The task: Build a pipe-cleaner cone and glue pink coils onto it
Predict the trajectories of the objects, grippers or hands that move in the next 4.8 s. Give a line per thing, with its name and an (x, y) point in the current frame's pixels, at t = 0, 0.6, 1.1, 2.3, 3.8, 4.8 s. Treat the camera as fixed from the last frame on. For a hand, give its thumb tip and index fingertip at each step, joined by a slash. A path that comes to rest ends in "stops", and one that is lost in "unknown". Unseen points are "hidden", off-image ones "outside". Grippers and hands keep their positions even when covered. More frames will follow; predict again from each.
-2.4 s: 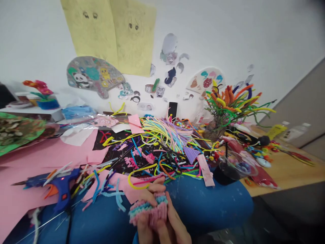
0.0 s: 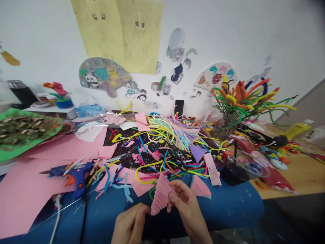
pink pipe-cleaner triangle: (161, 195) (157, 203) (172, 184) stops
blue hot glue gun: (76, 176) (76, 174) (71, 169) (113, 177) (47, 182) (63, 180)
white and orange pipe-cleaner scraps: (72, 166) (72, 166) (72, 166) (117, 162) hidden hidden
right hand: (170, 193)/(168, 188) (165, 200)/(164, 194) (180, 183)/(180, 178) (126, 162)/(120, 163) (171, 139)/(171, 137) (170, 139)/(167, 136)

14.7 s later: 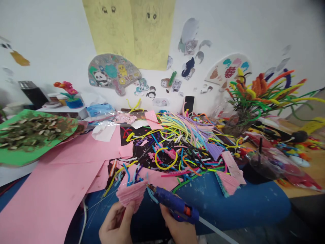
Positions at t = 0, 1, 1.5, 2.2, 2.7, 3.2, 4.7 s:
pink pipe-cleaner triangle: (132, 195) (135, 194) (134, 194) (126, 188) (133, 184) (140, 197) (141, 196)
blue hot glue gun: (175, 205) (175, 211) (174, 215) (172, 221) (179, 216) (185, 212) (162, 218)
left hand: (136, 202)/(128, 202) (138, 202)/(134, 203) (138, 200)/(132, 198) (134, 196)/(125, 198) (135, 191)/(135, 200) (139, 204)/(135, 209) (134, 202)/(136, 209)

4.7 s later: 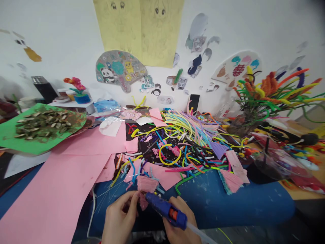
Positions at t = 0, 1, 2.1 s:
blue hot glue gun: (166, 209) (171, 217) (177, 219)
right hand: (168, 209)/(168, 219) (172, 220)/(172, 225) (175, 222)/(177, 226)

